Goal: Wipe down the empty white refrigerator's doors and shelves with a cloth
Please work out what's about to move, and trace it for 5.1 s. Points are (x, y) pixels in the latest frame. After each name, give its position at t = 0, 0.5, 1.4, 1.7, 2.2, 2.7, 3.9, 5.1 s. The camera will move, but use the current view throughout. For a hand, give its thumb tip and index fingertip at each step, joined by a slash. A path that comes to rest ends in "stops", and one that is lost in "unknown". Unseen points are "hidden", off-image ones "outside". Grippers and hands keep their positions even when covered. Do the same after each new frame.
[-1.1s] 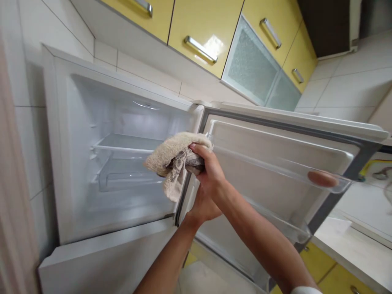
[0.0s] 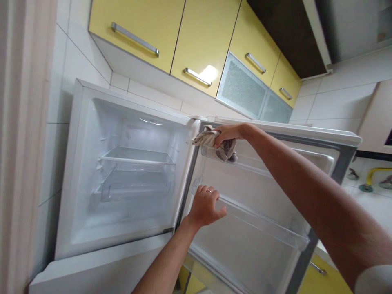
beige patterned cloth: (217, 144) (218, 137) (219, 122) (185, 139) (201, 169) (272, 193) (344, 235) (158, 225)
left hand: (224, 207)/(217, 201) (224, 205)/(218, 200) (225, 205)/(218, 201) (224, 205)/(218, 201) (223, 205)/(218, 201) (224, 204)/(219, 201) (225, 199)/(219, 200) (147, 245)/(171, 234)

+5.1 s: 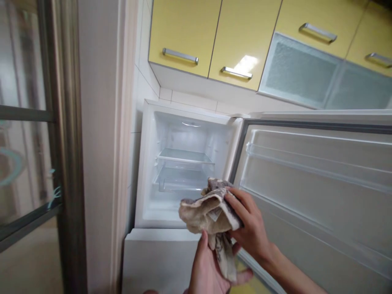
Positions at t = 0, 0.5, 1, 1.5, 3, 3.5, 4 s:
beige patterned cloth: (212, 217) (140, 222) (125, 221) (163, 214) hidden hidden (155, 196)
left hand: (202, 232)/(220, 228) (145, 218)/(149, 213) (135, 221)/(134, 213) (171, 216)/(169, 208) (158, 231)/(160, 214) (159, 234)/(160, 216) (159, 234)/(161, 217)
right hand: (228, 211)/(221, 194) (161, 247)/(153, 228) (146, 235)/(152, 209) (172, 226)/(175, 210) unknown

